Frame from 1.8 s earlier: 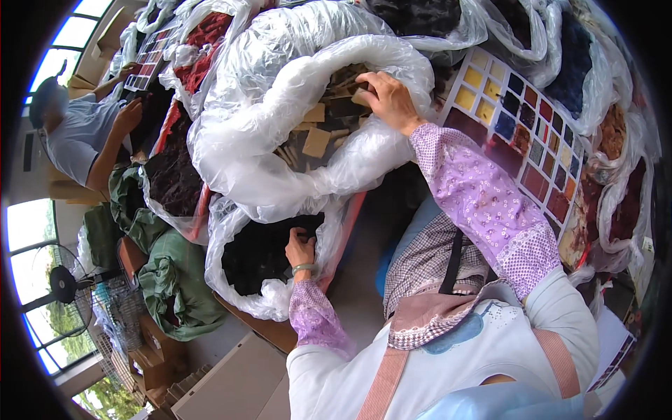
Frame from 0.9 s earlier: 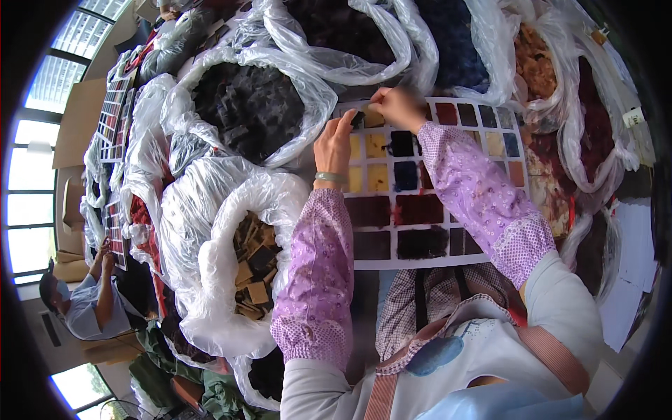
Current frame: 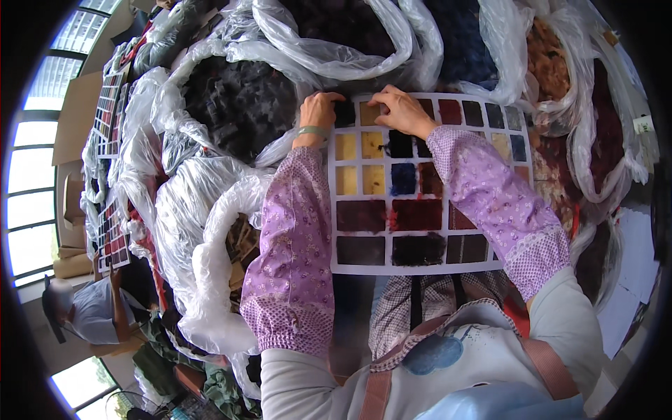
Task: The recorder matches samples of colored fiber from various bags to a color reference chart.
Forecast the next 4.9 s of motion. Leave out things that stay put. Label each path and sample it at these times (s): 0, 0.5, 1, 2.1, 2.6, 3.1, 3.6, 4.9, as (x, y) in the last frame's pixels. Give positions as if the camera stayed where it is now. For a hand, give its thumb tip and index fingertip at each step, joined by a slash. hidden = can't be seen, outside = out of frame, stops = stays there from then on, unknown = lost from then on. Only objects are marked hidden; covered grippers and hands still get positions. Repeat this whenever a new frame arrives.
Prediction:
small dark gray fabric swatch: hidden hidden hidden (219, 99) (296, 109) (347, 144) (346, 128) hidden
small dark purple fabric swatch: hidden hidden hidden (366, 2) (391, 59) (369, 139) (362, 128) hidden
left hand: (334, 104)/(342, 96) (339, 125)/(343, 106) (352, 126)/(352, 107) (235, 107)/(227, 101) (295, 118)/(291, 97) (345, 158)/(352, 143) (345, 148)/(353, 126) (414, 7)/outside
right hand: (377, 122)/(370, 105) (358, 128)/(350, 101) (363, 113)/(361, 100) (361, 1)/outside (395, 63)/(398, 59) (377, 156)/(377, 153) (364, 135)/(366, 132) (555, 63)/(554, 44)

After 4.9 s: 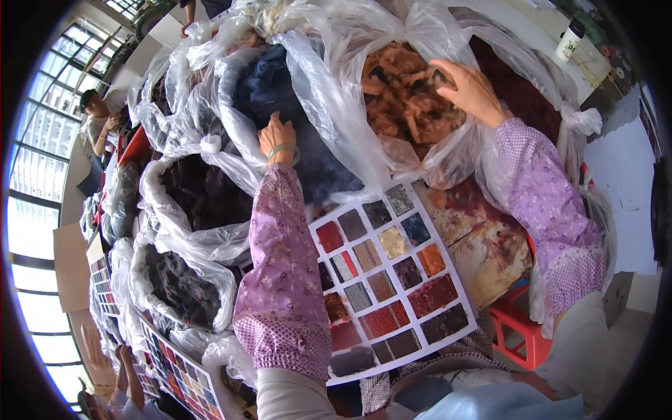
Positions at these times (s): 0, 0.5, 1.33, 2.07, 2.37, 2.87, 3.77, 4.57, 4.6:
white swatch chart card: (178, 376) (178, 376) (178, 376) (178, 376) (178, 376) (178, 376) (178, 376) (205, 374) (210, 371)
small blue fabric swatch: hidden (277, 116) (277, 114) (286, 314) (292, 310) (293, 319) (286, 327) stops
small orange fabric swatch: hidden (449, 93) (437, 81) (342, 305) (311, 323) (309, 311) (305, 321) stops
left hand: (287, 122)/(279, 113) (287, 119)/(279, 113) (276, 128)/(274, 110) (281, 317)/(279, 299) (283, 307)/(285, 292) (296, 323)/(297, 309) outside (249, 416)/(248, 411) (249, 418)/(248, 410)
right hand: (444, 90)/(433, 67) (453, 97)/(453, 81) (446, 77)/(454, 73) (355, 302)/(350, 305) (318, 327)/(315, 327) (318, 319)/(313, 312) (313, 334)/(303, 327) (242, 377)/(247, 365) (248, 375)/(251, 363)

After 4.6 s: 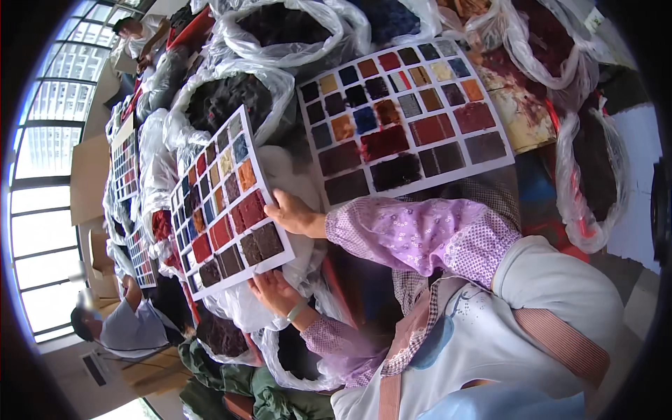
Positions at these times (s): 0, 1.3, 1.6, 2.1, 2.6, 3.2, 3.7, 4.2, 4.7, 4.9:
white swatch chart card: (223, 208) (383, 109) stops
large burgundy fabric swatch: hidden hidden hidden hidden hidden hidden (501, 13) (511, 21) (549, 34) (543, 30)
large dark brown fabric swatch: hidden hidden hidden hidden hidden (580, 189) (580, 127) (526, 44) (568, 61) (576, 57)
left hand: (250, 277)/(251, 270) (317, 157)/(293, 156) (494, 27)/(500, 26) (503, 24)/(504, 26) (512, 49)/(510, 38) (514, 38)/(515, 32) (509, 28)/(507, 11) (511, 28)/(508, 14) (539, 41)/(537, 29) (541, 38)/(535, 26)
right hand: (267, 205)/(271, 200) (581, 137)/(581, 131) (596, 168)/(599, 163) (598, 171)/(604, 161) (598, 176)/(599, 167) (592, 180)/(598, 166) (595, 114)/(598, 105) (552, 42)/(553, 37) (576, 59)/(577, 51) (585, 63)/(586, 54)

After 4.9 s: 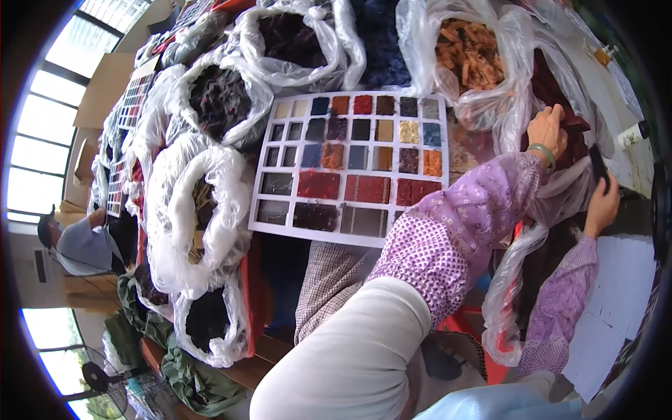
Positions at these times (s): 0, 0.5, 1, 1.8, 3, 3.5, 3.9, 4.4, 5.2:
large burgundy fabric swatch: (570, 124) (277, 160) (282, 174) (290, 173) hidden hidden (288, 171) stops
large dark brown fabric swatch: (598, 168) (409, 194) (297, 200) (307, 203) (293, 210) stops
small black fabric swatch: hidden hidden hidden hidden hidden hidden (238, 293) (231, 308) (295, 98)
small tan fabric swatch: hidden hidden hidden hidden hidden (221, 197) (312, 103) stops
left hand: (563, 131)/(562, 116) (286, 163)/(283, 153) (288, 181)/(293, 174) (300, 183)/(298, 162) (316, 251)/(303, 226) (258, 293)/(246, 284) (245, 295)/(241, 289) (238, 312)/(232, 307) (299, 92)/(309, 86)
right hand: (602, 178)/(608, 169) (429, 183)/(428, 181) (309, 187)/(313, 188) (309, 209)/(302, 190) (252, 204)/(252, 200) (242, 184)/(236, 175) (334, 103)/(338, 99) (329, 104)/(329, 98) (329, 108)/(327, 103)

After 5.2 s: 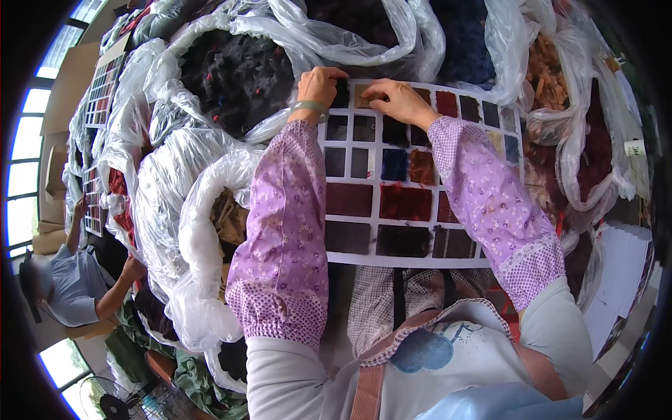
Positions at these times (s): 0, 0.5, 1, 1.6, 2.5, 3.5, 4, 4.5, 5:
small dark gray fabric swatch: hidden hidden hidden (213, 89) (274, 95) (341, 118) (343, 109) hidden hidden
small dark purple fabric swatch: hidden hidden hidden outside (393, 88) (370, 122) (361, 123) stops
left hand: (329, 81)/(343, 74) (339, 108)/(344, 91) (369, 131)/(346, 101) (218, 95)/(206, 86) (270, 102)/(269, 81) (335, 136)/(341, 126) (353, 117)/(353, 112) (456, 26)/(457, 24) (458, 15)/(458, 11)
right hand: (371, 104)/(365, 97) (371, 106)/(366, 97) (378, 29)/(374, 29) (379, 3)/outside (401, 73)/(399, 65) (373, 123)/(364, 111) (418, 98)/(416, 97) (530, 84)/(538, 71) (556, 94)/(557, 77)

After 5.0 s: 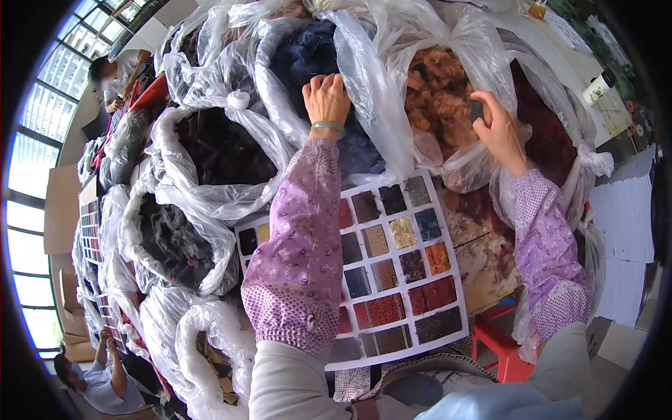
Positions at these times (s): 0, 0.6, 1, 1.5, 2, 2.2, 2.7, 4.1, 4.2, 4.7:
small blue fabric swatch: hidden (315, 131) (341, 148) (362, 160) (266, 226) (257, 289) (275, 293) (260, 318) stops
small orange fabric swatch: (476, 110) (470, 137) (401, 149) (353, 141) (339, 222) (311, 297) (291, 292) (282, 316) stops
left hand: (342, 89)/(341, 83) (319, 141)/(328, 132) (336, 142)/(338, 132) (344, 147)/(356, 145) (269, 229)/(262, 212) (257, 294)/(250, 286) (276, 300)/(276, 285) (329, 382)/(332, 377) (325, 395)/(327, 391) (333, 382)/(334, 378)
right hand: (477, 120)/(472, 97) (474, 136)/(473, 125) (405, 136)/(413, 130) (359, 131)/(367, 127) (361, 190)/(354, 173) (324, 273)/(321, 261) (299, 271)/(302, 263) (476, 328)/(476, 329) (476, 310)/(476, 312) (484, 302)/(482, 303)

